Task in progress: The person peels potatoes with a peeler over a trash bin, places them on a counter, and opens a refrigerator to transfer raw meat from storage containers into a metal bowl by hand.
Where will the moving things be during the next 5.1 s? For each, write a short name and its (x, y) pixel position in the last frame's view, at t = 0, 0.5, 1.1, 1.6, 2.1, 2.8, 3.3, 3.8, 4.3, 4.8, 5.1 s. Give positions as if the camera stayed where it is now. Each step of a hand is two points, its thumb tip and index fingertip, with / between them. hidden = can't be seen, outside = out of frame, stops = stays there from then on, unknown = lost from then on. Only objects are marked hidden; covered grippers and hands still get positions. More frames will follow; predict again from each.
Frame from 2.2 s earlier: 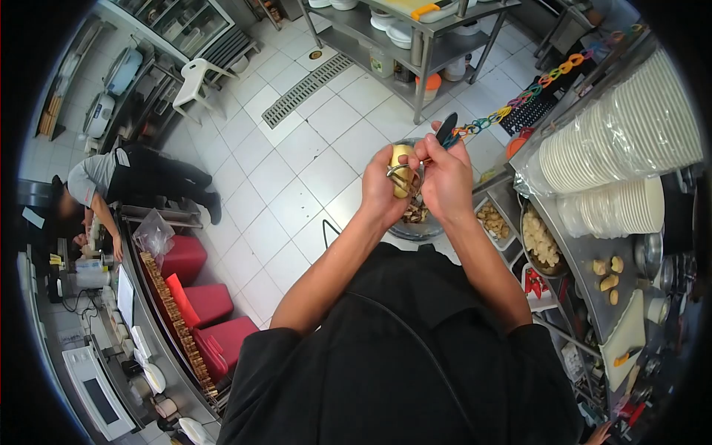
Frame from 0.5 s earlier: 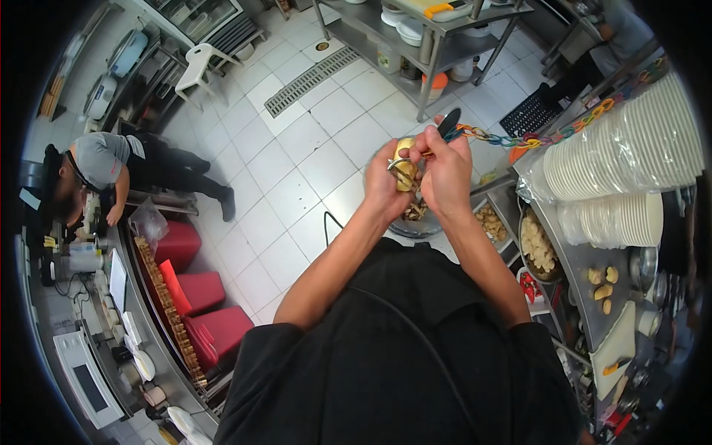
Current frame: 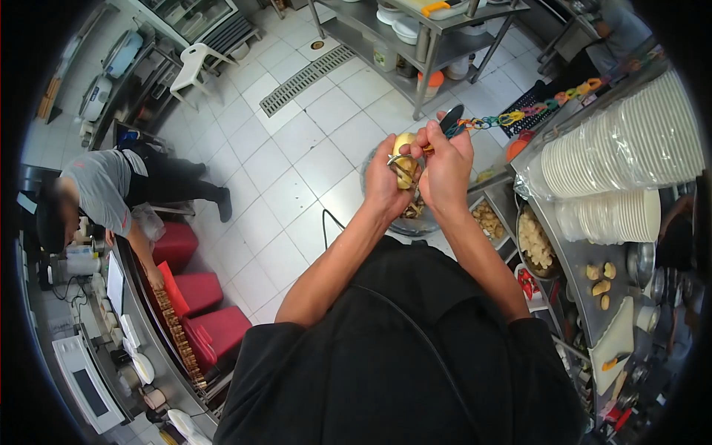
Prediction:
large peeled yellow potato: (405, 160) (399, 170) (409, 175) (421, 164) (404, 171) (403, 190) (374, 185) (508, 250) (581, 264) (584, 245) (584, 245)
peeler on a colorful chain: (432, 140) (449, 99) (455, 129) (455, 128) (476, 118) (454, 118) (442, 140) (478, 180) (534, 240) stops
left hand: (389, 137)/(405, 143) (388, 145)/(408, 148) (403, 157)/(415, 147) (429, 180)/(417, 151) (422, 187)/(413, 154) (416, 206)/(406, 183) (396, 199)/(386, 177) (524, 279)/(541, 250) (580, 276)/(593, 267) (606, 305)/(618, 294) (602, 298)/(610, 287)
right hand: (431, 124)/(435, 114) (445, 88)/(448, 84) (455, 110)/(459, 106) (453, 113)/(455, 103) (474, 101)/(475, 91) (450, 106)/(453, 102) (420, 146)/(428, 142) (469, 183)/(473, 181) (530, 246)/(527, 237) (549, 266)/(552, 251) (523, 262)/(528, 243)

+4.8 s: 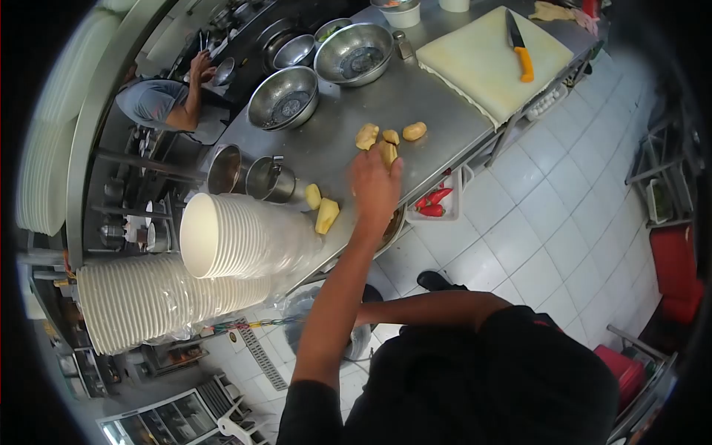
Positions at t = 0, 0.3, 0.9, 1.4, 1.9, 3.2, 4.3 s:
long slim potato: (388, 154) (387, 152) (254, 363) (280, 389) (272, 398) (271, 389) (266, 404)
peeler on a colorful chain: (305, 328) (304, 331) (302, 336) (250, 391) (253, 396) (238, 378) (240, 407)
left hand: (394, 166)/(375, 147) (396, 160)/(379, 145) (245, 374)/(238, 352) (266, 394)/(265, 388) (259, 403)/(258, 399) (263, 392)/(259, 388) (254, 413)/(251, 405)
right hand: (319, 325)/(306, 318) (329, 333)/(314, 321) (296, 340)/(295, 332) (234, 384)/(233, 382) (235, 388)/(238, 388) (221, 372)/(224, 371) (222, 398)/(226, 399)

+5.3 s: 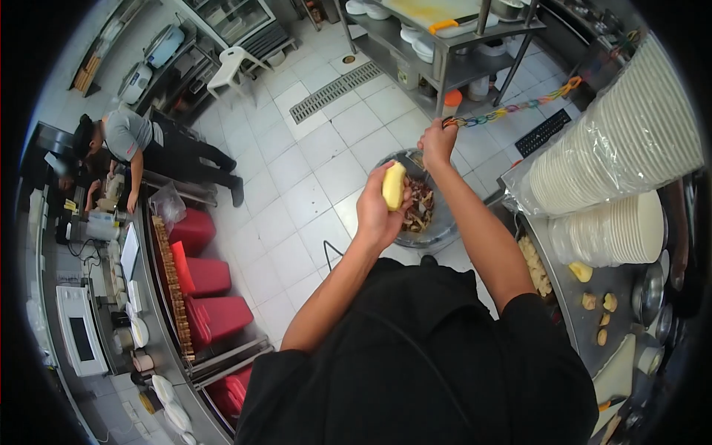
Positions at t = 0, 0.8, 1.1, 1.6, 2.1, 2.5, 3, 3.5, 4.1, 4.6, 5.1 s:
long slim potato: (394, 186) (399, 174) (396, 185) (386, 180) (405, 174) (393, 181) (380, 184) (406, 173) (405, 177) (412, 193) (398, 177)
peeler on a colorful chain: (429, 141) (428, 150) (426, 149) (434, 136) (434, 151) (420, 153) (425, 124) (434, 148) (435, 154) (442, 140) (432, 146)
left hand: (382, 168)/(398, 168) (385, 158)/(402, 158) (382, 166)/(394, 166) (375, 164)/(393, 169) (391, 161)/(408, 161) (383, 166)/(397, 166) (371, 166)/(389, 171) (391, 159)/(411, 156) (393, 164)/(410, 162) (403, 171)/(420, 178) (384, 162)/(401, 164)
right hand: (436, 116)/(438, 122) (439, 119)/(437, 135) (428, 122)/(430, 130) (439, 113)/(439, 115) (447, 122)/(443, 138) (423, 126)/(427, 135) (425, 106)/(425, 110) (444, 118)/(439, 133) (447, 124)/(445, 142) (446, 114)/(448, 120) (442, 120)/(438, 131)

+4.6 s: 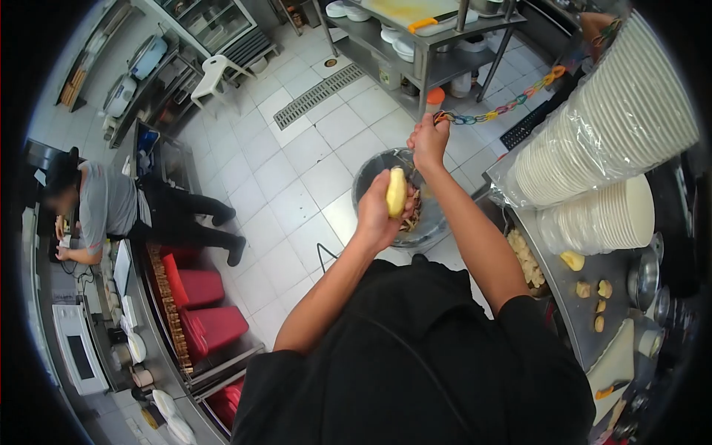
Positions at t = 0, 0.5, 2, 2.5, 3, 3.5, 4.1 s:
long slim potato: (396, 192) (382, 178) (398, 198) (411, 190) (432, 198) (422, 188) (416, 177)
peeler on a colorful chain: (424, 138) (413, 145) (425, 145) (460, 145) (464, 153) (463, 133) (477, 155)
left hand: (385, 172)/(403, 177) (367, 163)/(383, 164) (389, 182)/(400, 185) (404, 174)/(413, 178) (429, 185)/(433, 188) (417, 173)/(432, 176) (411, 163)/(425, 167)
right hand: (426, 112)/(429, 118) (422, 117)/(418, 129) (425, 123)/(425, 127) (471, 122)/(466, 126) (474, 129)/(471, 138) (461, 119)/(460, 122) (487, 133)/(482, 133)

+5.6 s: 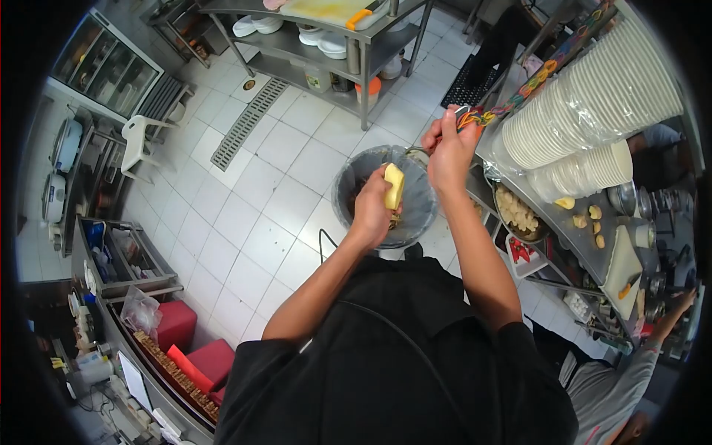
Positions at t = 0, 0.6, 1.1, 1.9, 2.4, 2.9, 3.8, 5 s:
long slim potato: (393, 186) (368, 199) (452, 203) (370, 209) (360, 198) (362, 202) (580, 233) (581, 208)
peeler on a colorful chain: (442, 136) (450, 160) (458, 180) (428, 181) (439, 177) (449, 178) hidden hidden
left hand: (386, 181)/(396, 165) (362, 194)/(374, 181) (465, 209)/(465, 179) (393, 215)/(369, 190) (365, 197)/(359, 177) (372, 203)/(368, 183) (585, 247)/(591, 233) (604, 269)/(606, 256)
right hand: (451, 111)/(447, 110) (443, 145)/(441, 148) (452, 181)/(454, 182) (421, 174)/(420, 173) (433, 166)/(432, 168) (447, 177)/(452, 176) (518, 325)/(515, 329) unknown

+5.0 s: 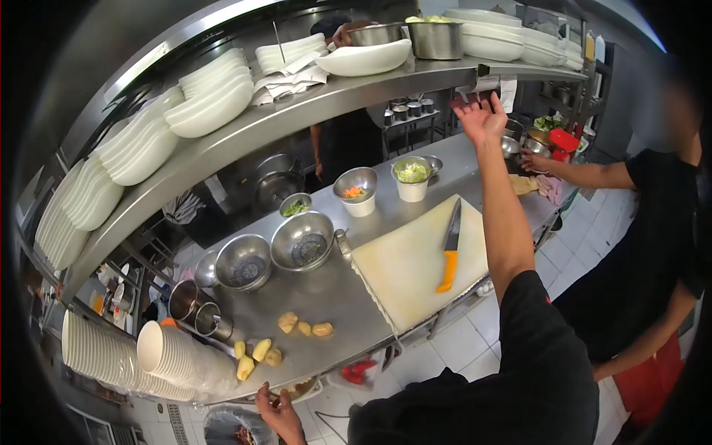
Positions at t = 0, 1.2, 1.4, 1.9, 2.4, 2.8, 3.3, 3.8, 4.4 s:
left hand: (283, 394)/(266, 386) (323, 411)/(307, 405) (324, 413)/(308, 406) (324, 413)/(308, 408) (325, 411)/(309, 406) (327, 411)/(311, 405) (330, 408)/(313, 403) (299, 396)/(284, 389) (356, 361)/(346, 347)
right hand: (492, 94)/(477, 87) (513, 86)/(502, 82) (510, 85)/(499, 81) (510, 85)/(500, 82) (506, 89)/(502, 86) (515, 88)/(504, 89) (492, 148)/(487, 150) (431, 266)/(428, 263) (508, 389)/(506, 385)

